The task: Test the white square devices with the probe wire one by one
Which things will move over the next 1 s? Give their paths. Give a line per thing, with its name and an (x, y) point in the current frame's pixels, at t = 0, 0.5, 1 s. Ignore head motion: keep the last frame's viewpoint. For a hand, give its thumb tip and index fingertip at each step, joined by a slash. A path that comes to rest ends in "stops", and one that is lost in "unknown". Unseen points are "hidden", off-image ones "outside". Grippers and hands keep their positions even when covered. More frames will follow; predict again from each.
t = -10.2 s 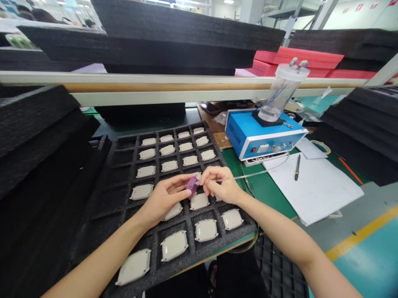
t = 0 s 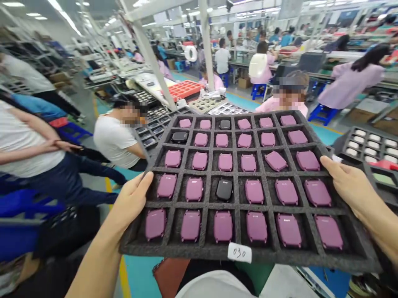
black foam tray of purple devices: (236, 178) (57, 234) (51, 268)
right hand: (316, 159)/(308, 165) (146, 169)/(158, 176) (122, 210)/(126, 207)

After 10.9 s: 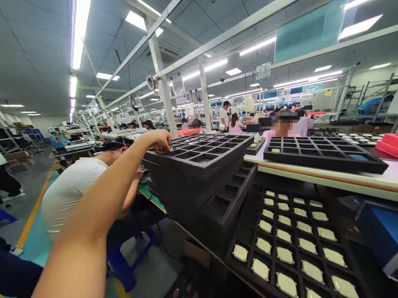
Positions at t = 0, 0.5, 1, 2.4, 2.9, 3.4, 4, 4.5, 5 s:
thin probe wire: hidden (375, 253) (378, 268) (360, 260) (380, 270) (380, 269) (379, 268) (379, 268) (384, 277)
white square device: hidden (293, 260) (303, 233) (310, 242) (310, 242) (310, 242) (310, 243) (311, 243) (288, 222)
left hand: (176, 147)/(171, 143) (294, 256)/(292, 234) (304, 233)/(305, 226) (311, 242)/(314, 234) (312, 241)/(312, 233) (312, 241)/(312, 234) (312, 242)/(313, 234) (312, 242)/(313, 234) (287, 218)/(293, 220)

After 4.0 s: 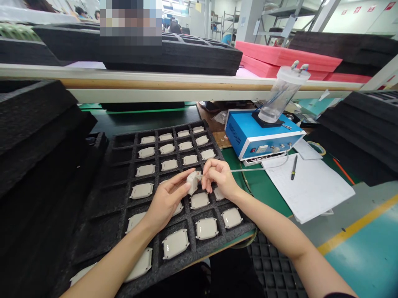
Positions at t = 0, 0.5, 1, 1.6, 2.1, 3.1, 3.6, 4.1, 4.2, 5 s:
thin probe wire: (241, 170) (241, 170) (245, 176) (243, 177) (242, 175) hidden hidden hidden (239, 179) (237, 174)
white square device: (193, 182) (194, 182) (170, 171) (108, 231) (110, 232) (101, 240) stops
left hand: (192, 183)/(194, 170) (193, 183)/(194, 170) (162, 170)/(170, 168) (82, 245)/(102, 226) (101, 273)/(112, 246) unknown
right hand: (206, 175)/(205, 174) (207, 175)/(205, 174) (212, 172)/(213, 172) (209, 178)/(210, 178) (207, 179)/(208, 178) unknown

